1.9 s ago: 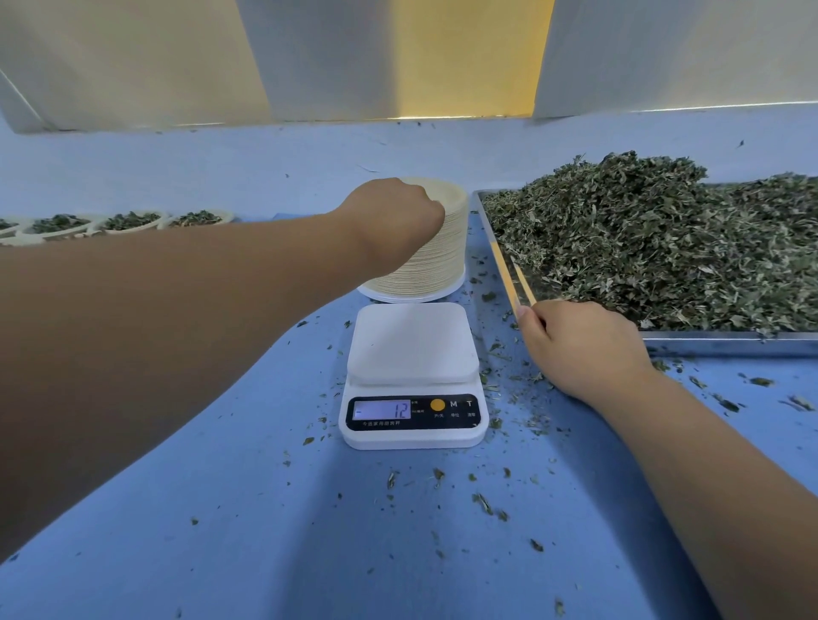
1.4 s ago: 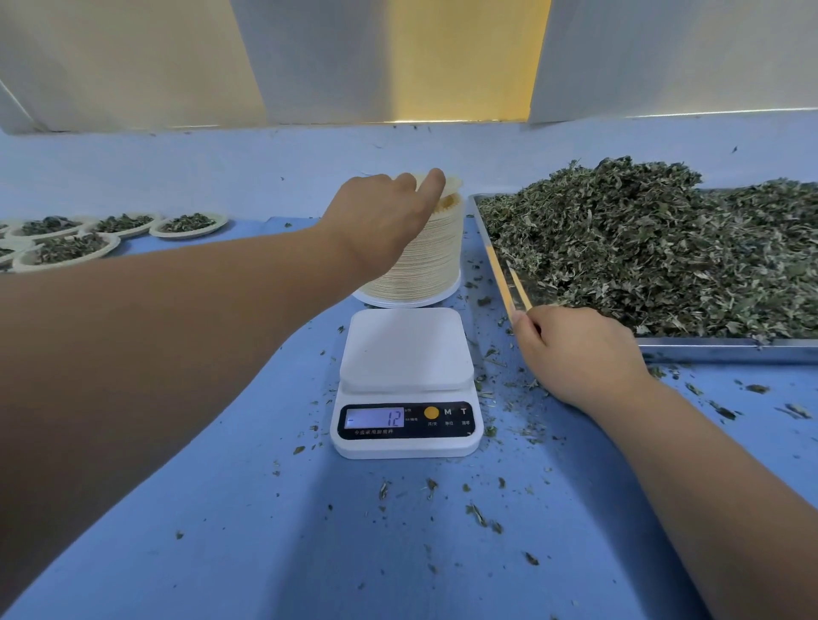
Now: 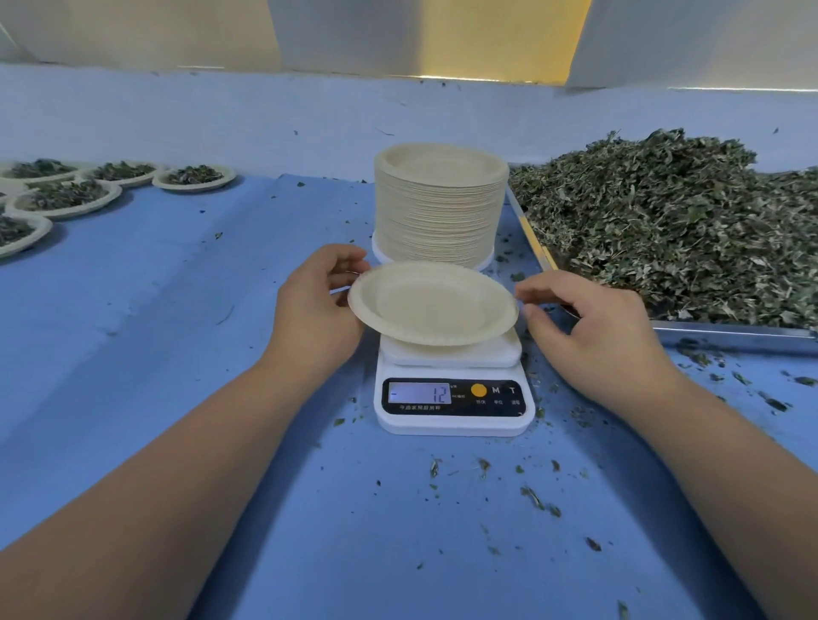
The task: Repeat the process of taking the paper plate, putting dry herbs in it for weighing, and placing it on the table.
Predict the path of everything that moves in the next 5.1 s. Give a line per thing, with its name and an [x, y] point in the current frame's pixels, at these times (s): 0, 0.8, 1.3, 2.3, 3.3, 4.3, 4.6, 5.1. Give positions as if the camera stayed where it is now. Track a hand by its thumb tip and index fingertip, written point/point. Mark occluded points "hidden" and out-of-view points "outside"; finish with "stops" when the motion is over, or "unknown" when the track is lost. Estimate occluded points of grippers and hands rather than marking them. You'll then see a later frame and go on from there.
beige paper plate: [433, 303] [450, 309] stops
handful of dried herbs: hidden hidden hidden hidden hidden [620, 210] [614, 247] [484, 181]
left hand: [370, 289]/[366, 258] [331, 310]/[349, 267] [329, 313]/[354, 278] [339, 311]/[364, 290] [340, 315]/[367, 289] [343, 316]/[371, 293] stops
right hand: [532, 311]/[516, 291] [573, 299]/[561, 260] [571, 299]/[558, 264] [569, 275]/[583, 265] [563, 272]/[566, 262] [605, 205]/[621, 183] [593, 247]/[600, 240] [465, 159]/[477, 163]

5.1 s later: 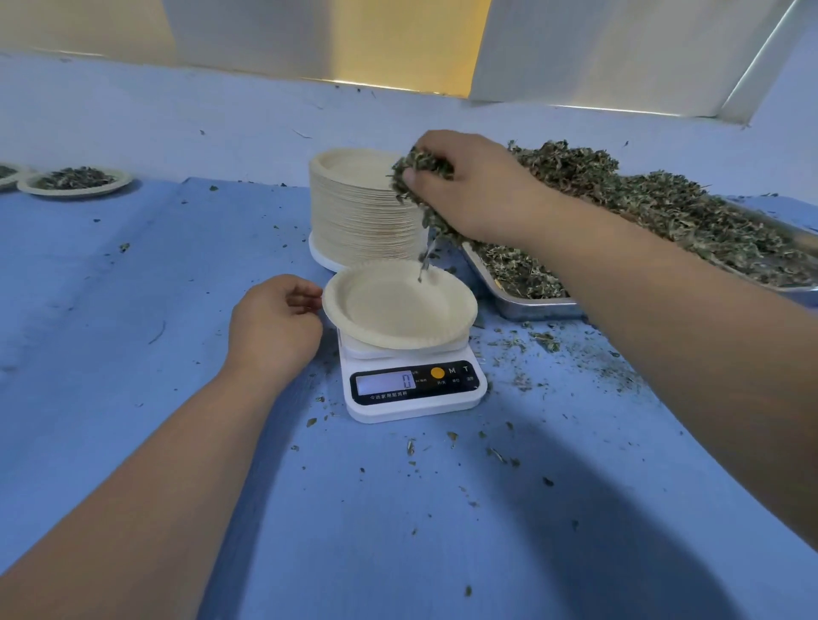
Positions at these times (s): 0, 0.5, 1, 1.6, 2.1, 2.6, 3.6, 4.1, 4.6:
beige paper plate: [400, 303] [400, 303] [400, 303] [400, 303] [399, 304] [288, 310] [6, 251] [3, 220] [10, 217]
handful of dried herbs: [424, 185] [398, 300] [398, 300] [398, 300] [394, 302] [278, 308] outside outside [2, 213]
left hand: [295, 321]/[320, 299] [293, 321]/[320, 298] [292, 326]/[321, 301] [291, 316]/[321, 298] [323, 263]/[360, 287] [209, 282]/[226, 262] outside outside outside
right hand: [408, 166]/[418, 169] [421, 218]/[425, 218] [482, 267]/[513, 298] [487, 264]/[510, 291] [455, 271]/[465, 287] [329, 368]/[339, 332] [26, 272]/[71, 260] [20, 233]/[69, 224] [42, 235]/[73, 214]

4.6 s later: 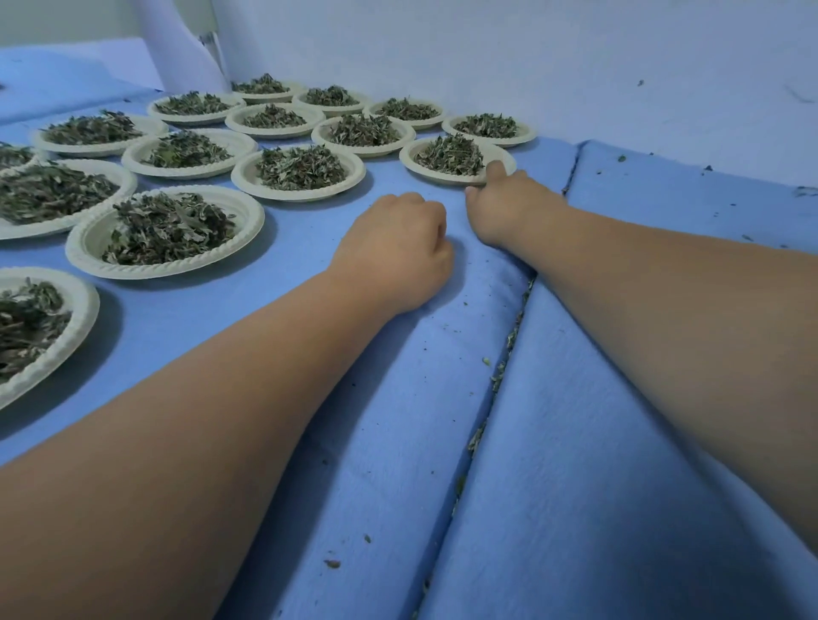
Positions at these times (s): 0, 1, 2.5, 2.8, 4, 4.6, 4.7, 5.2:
beige paper plate: [456, 160] [509, 164] stops
handful of dried herbs: [450, 155] [513, 160] stops
left hand: [429, 233]/[427, 237] outside outside outside outside outside outside outside
right hand: [476, 185]/[499, 167] outside outside outside outside outside outside outside

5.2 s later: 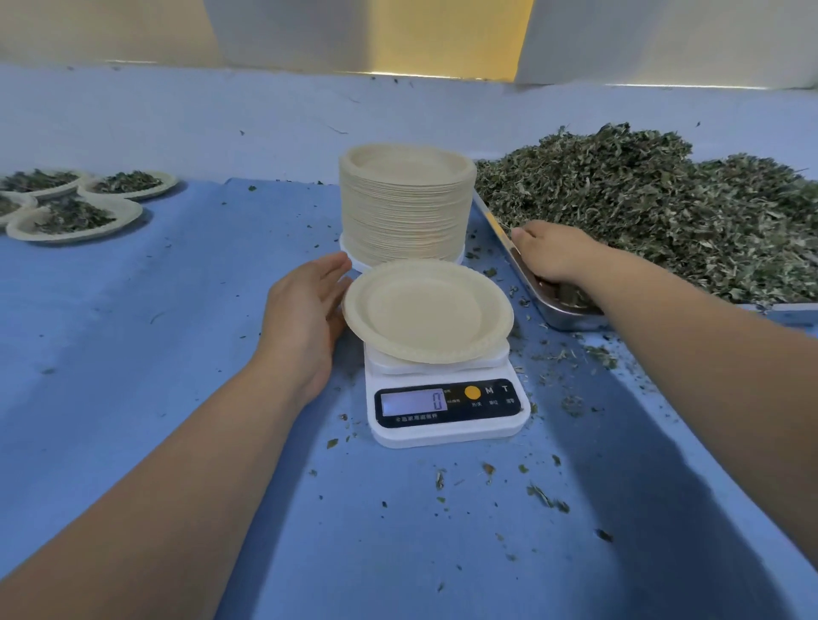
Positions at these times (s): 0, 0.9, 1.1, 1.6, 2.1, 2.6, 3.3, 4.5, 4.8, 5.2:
handful of dried herbs: hidden hidden hidden hidden hidden hidden hidden [559, 278] [558, 271] [483, 209]
left hand: [321, 272]/[346, 260] [333, 265]/[354, 257] [342, 269]/[358, 255] [331, 270]/[353, 261] [335, 270]/[358, 264] [335, 272]/[358, 264] [336, 276]/[359, 267] [337, 279]/[360, 267] stops
right hand: [512, 227]/[520, 237] [504, 253]/[511, 263] [518, 253]/[513, 270] [563, 260]/[575, 257] [546, 255]/[551, 259] [535, 260]/[555, 277] [517, 249]/[544, 272] [550, 241]/[576, 273] [552, 231]/[576, 263] [471, 143]/[505, 185]

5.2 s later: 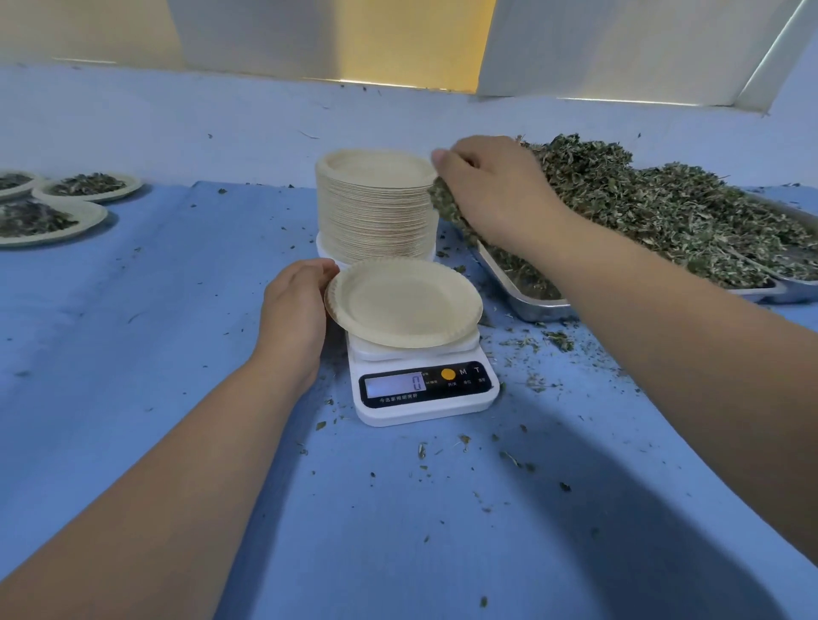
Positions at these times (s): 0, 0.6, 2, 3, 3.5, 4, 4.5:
handful of dried herbs: [452, 208] [400, 304] stops
right hand: [441, 149]/[472, 186] [452, 201]/[484, 237] [527, 262]/[524, 278] [528, 261]/[555, 286] [486, 259]/[527, 299] [489, 261]/[524, 306] [512, 240]/[542, 277]

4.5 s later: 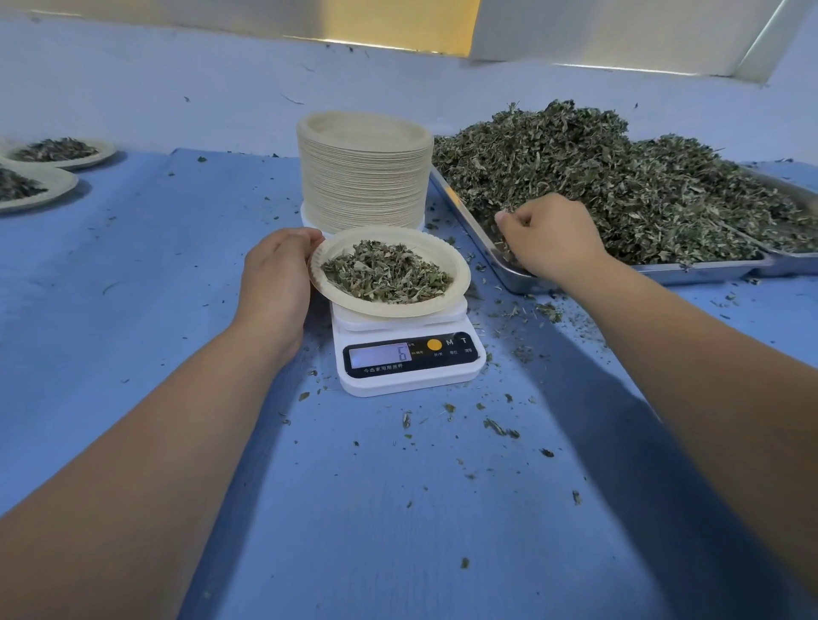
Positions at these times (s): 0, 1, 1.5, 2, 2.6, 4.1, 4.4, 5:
beige paper plate: [390, 271] [390, 271] [390, 271] [390, 271] [390, 271] [245, 283] [44, 334] outside
handful of dried herbs: [385, 272] [385, 272] [385, 272] [385, 272] [385, 272] [232, 280] [18, 334] outside
pinch of dried herbs: [506, 245] [387, 236] [400, 236] [400, 236] hidden hidden hidden hidden
left hand: [307, 247]/[327, 238] [310, 247]/[330, 239] [308, 244]/[328, 237] [309, 244]/[328, 241] [312, 244]/[329, 240] [157, 258]/[187, 232] outside outside
right hand: [502, 210]/[532, 248] [351, 190]/[387, 213] [467, 181]/[459, 215] [499, 234]/[525, 275] [392, 216]/[395, 259] [299, 310]/[314, 291] [92, 364]/[137, 336] outside

